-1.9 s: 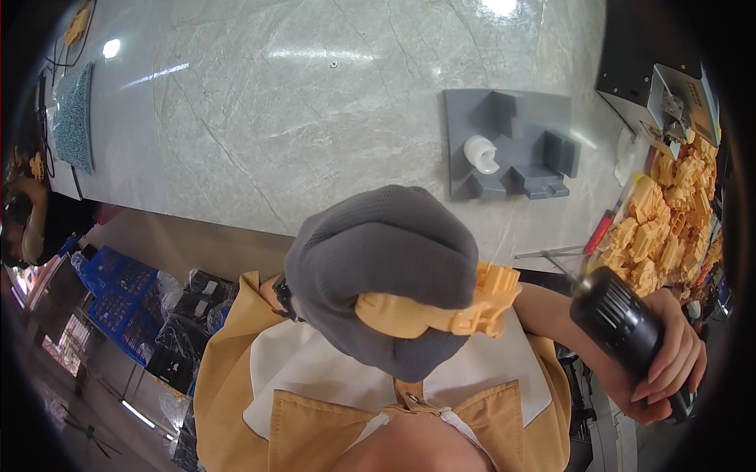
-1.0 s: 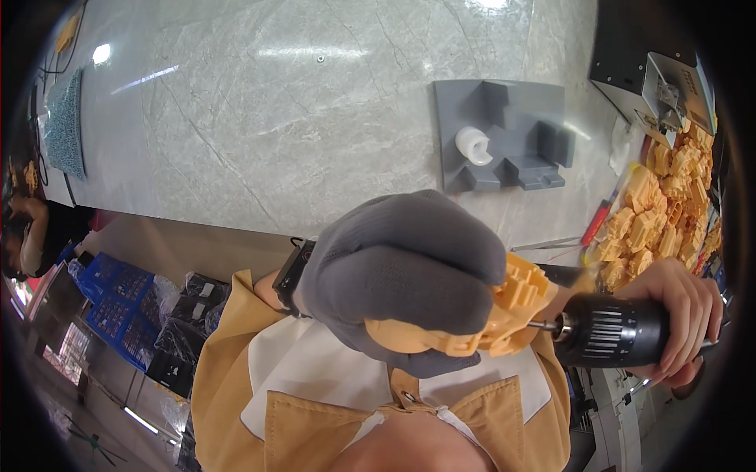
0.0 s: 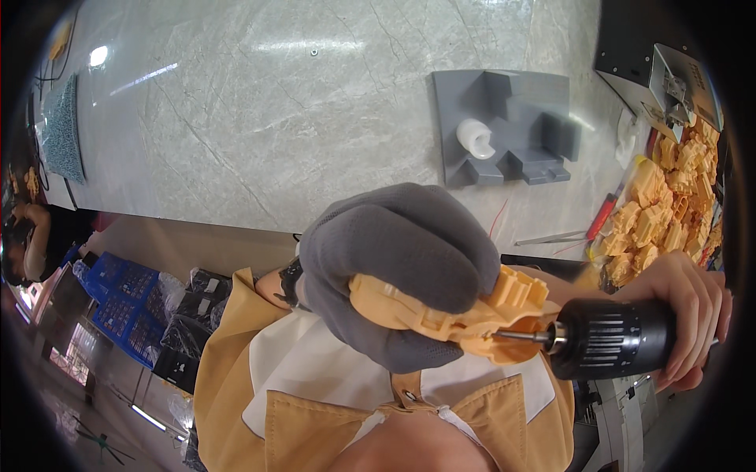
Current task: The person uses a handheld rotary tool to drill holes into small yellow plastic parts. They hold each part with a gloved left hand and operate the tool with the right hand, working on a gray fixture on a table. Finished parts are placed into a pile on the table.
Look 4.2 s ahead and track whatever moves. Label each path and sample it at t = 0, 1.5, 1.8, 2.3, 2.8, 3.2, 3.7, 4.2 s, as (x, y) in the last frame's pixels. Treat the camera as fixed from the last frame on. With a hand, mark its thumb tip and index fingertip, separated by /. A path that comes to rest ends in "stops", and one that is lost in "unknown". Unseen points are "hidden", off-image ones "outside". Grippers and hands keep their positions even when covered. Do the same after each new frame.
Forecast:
black electric screwdriver: (634, 337) (634, 335) (640, 336) (646, 323) (617, 325) (592, 368) (636, 337) (636, 337)
yellow plastic gearbox housing: (455, 316) (454, 318) (463, 322) (419, 277) (461, 237) (492, 260) (483, 267) (480, 288)
left hand: (456, 330)/(473, 286) (457, 347)/(449, 293) (413, 373)/(402, 340) (426, 301)/(369, 231) (466, 274)/(440, 173) (467, 277)/(457, 287) (461, 287)/(451, 270) (453, 314)/(450, 295)

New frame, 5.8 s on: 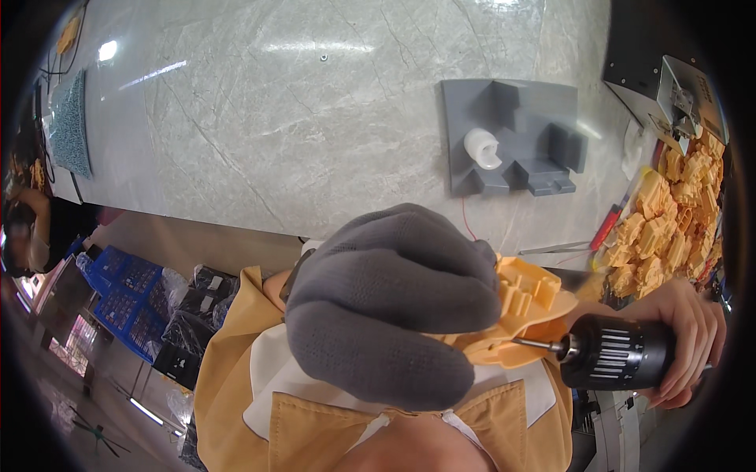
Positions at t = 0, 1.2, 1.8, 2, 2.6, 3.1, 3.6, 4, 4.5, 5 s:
black electric screwdriver: (638, 353) (664, 313) hidden hidden hidden hidden (697, 291) (681, 301) (690, 307) (690, 288)
yellow plastic gearbox housing: (502, 319) (545, 158) (547, 150) (528, 141) (530, 114) stops
left hand: (462, 385)/(460, 390) (497, 152)/(519, 97) (525, 179)/(575, 129) (503, 172)/(552, 114) (512, 159)/(551, 67) unknown
right hand: (682, 400)/(700, 363) (687, 368)/(701, 348) unknown

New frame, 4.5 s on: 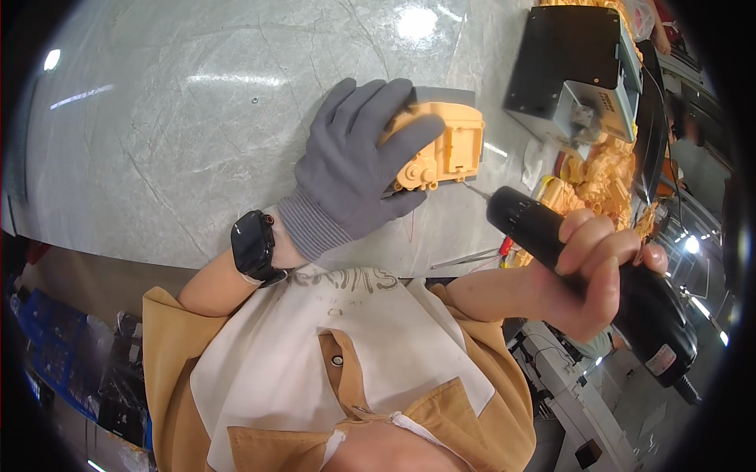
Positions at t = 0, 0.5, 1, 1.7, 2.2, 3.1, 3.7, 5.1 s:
black electric screwdriver: (594, 274) (589, 259) (582, 258) (662, 228) (599, 294) (539, 285) (523, 289) (614, 226)
left hand: (414, 188)/(440, 122) (413, 187)/(437, 126) (417, 187)/(436, 130) (399, 185)/(416, 118) (406, 186)/(420, 119) (401, 193)/(426, 125) (396, 193)/(426, 123) (411, 191)/(402, 100)
right hand: (610, 282)/(661, 248) (596, 266)/(662, 238) (580, 255)/(636, 236) (671, 204)/(670, 201) (617, 316)/(660, 293) (515, 314)/(623, 286) (458, 293)/(578, 281) (633, 255)/(694, 205)

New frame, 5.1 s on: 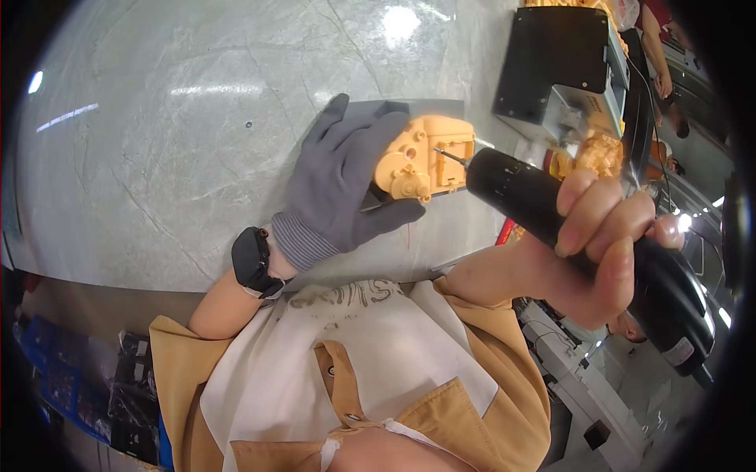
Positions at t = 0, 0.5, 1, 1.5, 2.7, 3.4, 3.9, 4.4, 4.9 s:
black electric screwdriver: (602, 242) (586, 192) (547, 193) (555, 193) (560, 376) (561, 348) (558, 319) (558, 310) (566, 301)
yellow plastic gearbox housing: (425, 157) (425, 157) (425, 157) (425, 157) (430, 186) (463, 235) (447, 235) (438, 204) (437, 195)
left hand: (414, 204)/(404, 119) (418, 211)/(400, 120) (416, 220)/(392, 130) (441, 177)/(426, 121) (427, 206)/(393, 141) (410, 253)/(447, 224) (425, 250)/(431, 200) (429, 240)/(385, 145) (388, 241)/(412, 228)
right hand: (619, 265)/(673, 224) (608, 223)/(667, 172) (590, 253)/(655, 205) (603, 190)/(653, 194) (612, 408)/(625, 405) (588, 393)/(610, 373) (573, 363)/(604, 338) (578, 351)/(608, 314) (580, 339)/(613, 299)

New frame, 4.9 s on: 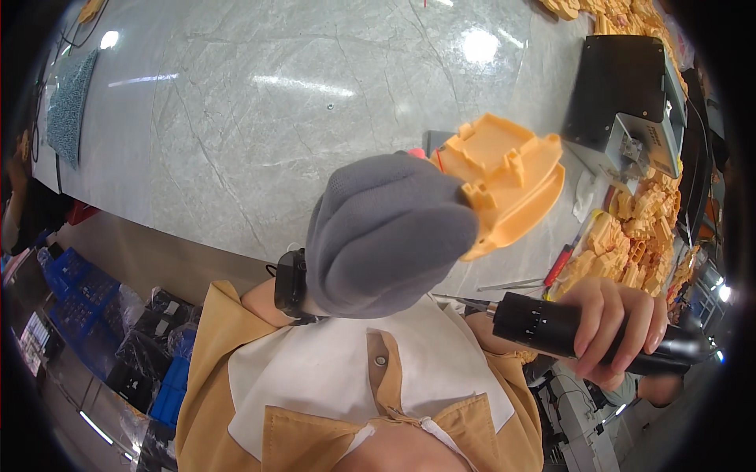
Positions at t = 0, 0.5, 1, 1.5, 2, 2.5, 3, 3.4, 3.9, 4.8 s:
black electric screwdriver: (602, 336) (628, 300) (632, 283) (627, 279) (624, 277) (619, 272) (618, 303) (605, 309) (601, 310) (610, 276)
yellow plastic gearbox housing: (487, 191) (354, 87) outside outside (251, 4) outside hidden hidden hidden hidden
yellow plastic gearbox housing: hidden hidden hidden hidden hidden hidden outside outside (446, 8) (413, 274)
left hand: (433, 237)/(456, 218) (326, 116)/(291, 65) unknown
right hand: (609, 381)/(650, 341) (629, 321)/(670, 283) (642, 301)/(672, 259) (638, 299)/(677, 252) (641, 297)/(672, 253) (627, 281)/(650, 241) (623, 314)/(647, 280) (609, 320)/(633, 286) (607, 326)/(634, 289) (623, 287)/(650, 255)

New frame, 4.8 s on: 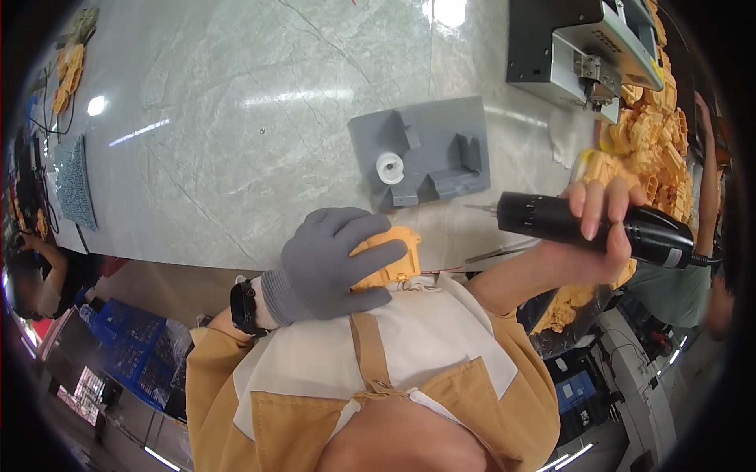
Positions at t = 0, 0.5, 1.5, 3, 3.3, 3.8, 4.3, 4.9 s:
black electric screwdriver: (597, 227) (586, 244) (597, 255) (605, 268) (618, 235) (624, 241) (622, 236) (610, 246)
yellow plastic gearbox housing: (378, 260) (366, 247) (437, 160) (442, 148) stops
left hand: (375, 282)/(397, 246) (350, 237)/(377, 210) (433, 203)/(423, 115) (421, 191)/(451, 113) (423, 192)/(450, 113) (430, 188)/(445, 116) (423, 193)/(451, 113) (424, 193)/(449, 113)
right hand: (615, 238)/(644, 192) (612, 258)/(636, 212) (622, 260)/(636, 226) (618, 287)/(682, 236) (640, 228)/(683, 170) (643, 234)/(687, 180) (641, 225)/(685, 171) (611, 234)/(675, 192)

